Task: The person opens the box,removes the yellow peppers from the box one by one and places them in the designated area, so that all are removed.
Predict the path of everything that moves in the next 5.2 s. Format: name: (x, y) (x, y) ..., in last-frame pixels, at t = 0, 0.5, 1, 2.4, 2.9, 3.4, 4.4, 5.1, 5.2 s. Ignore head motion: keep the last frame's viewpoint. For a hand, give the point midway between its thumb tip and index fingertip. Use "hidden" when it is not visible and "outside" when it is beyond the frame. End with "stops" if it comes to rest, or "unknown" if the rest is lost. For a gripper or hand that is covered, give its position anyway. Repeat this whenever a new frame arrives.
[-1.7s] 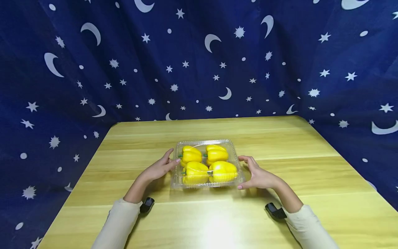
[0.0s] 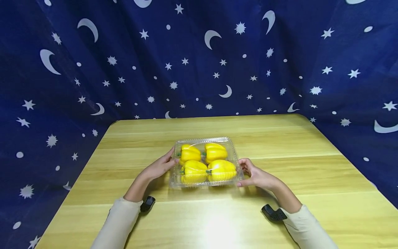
right hand: (243, 176) (243, 178) (242, 179) (243, 182) (244, 183) (244, 178) (241, 165) stops

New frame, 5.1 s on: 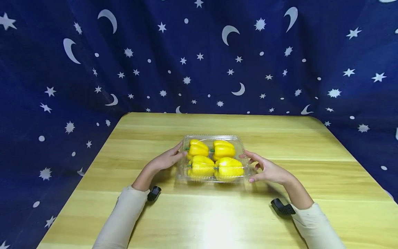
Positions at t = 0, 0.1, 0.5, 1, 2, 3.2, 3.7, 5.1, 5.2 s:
clear plastic clamshell box: (213, 158) (212, 159) (213, 158) (212, 157) (213, 158) (213, 159) (213, 157) (211, 145) (211, 144)
left hand: (188, 146) (188, 146) (184, 150) (184, 155) (184, 172) (184, 180) (185, 169) stops
right hand: (251, 167) (251, 166) (251, 166) (251, 166) (251, 166) (250, 168) (253, 155) (245, 120) (244, 119)

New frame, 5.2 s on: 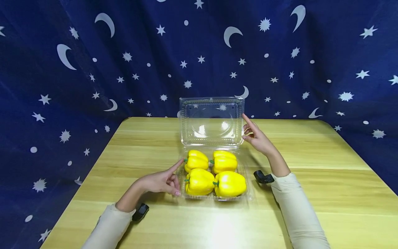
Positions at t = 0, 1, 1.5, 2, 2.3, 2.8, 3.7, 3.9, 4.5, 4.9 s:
right hand: (248, 125) (244, 130) (244, 133) (244, 134) (246, 134) (250, 132) (227, 149) (225, 155) (220, 159) (223, 159)

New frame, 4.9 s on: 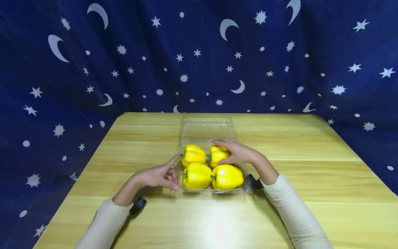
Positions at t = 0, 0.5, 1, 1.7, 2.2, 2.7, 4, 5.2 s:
right hand: (219, 153) (221, 155) (223, 154) (221, 157) (221, 157) (220, 162) (219, 161) (224, 153)

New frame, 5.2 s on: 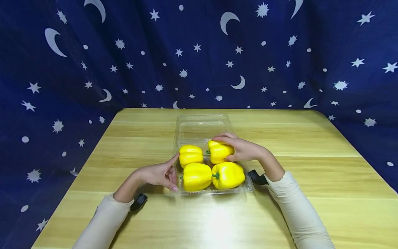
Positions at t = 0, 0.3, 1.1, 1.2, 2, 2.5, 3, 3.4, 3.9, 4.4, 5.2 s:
yellow bell pepper: (221, 151) (224, 147) (244, 137) (244, 136) (252, 135) (253, 138) stops
right hand: (224, 150) (227, 147) (247, 137) (249, 136) (257, 134) (256, 137) (257, 139) (258, 138) stops

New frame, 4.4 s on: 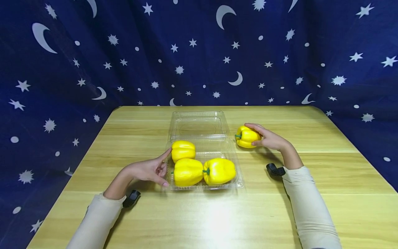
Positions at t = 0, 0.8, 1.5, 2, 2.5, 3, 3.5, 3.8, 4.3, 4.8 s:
right hand: (254, 135) (256, 132) (250, 136) (240, 147) (232, 159) (226, 168) (224, 168) (224, 169) (224, 171) (226, 168)

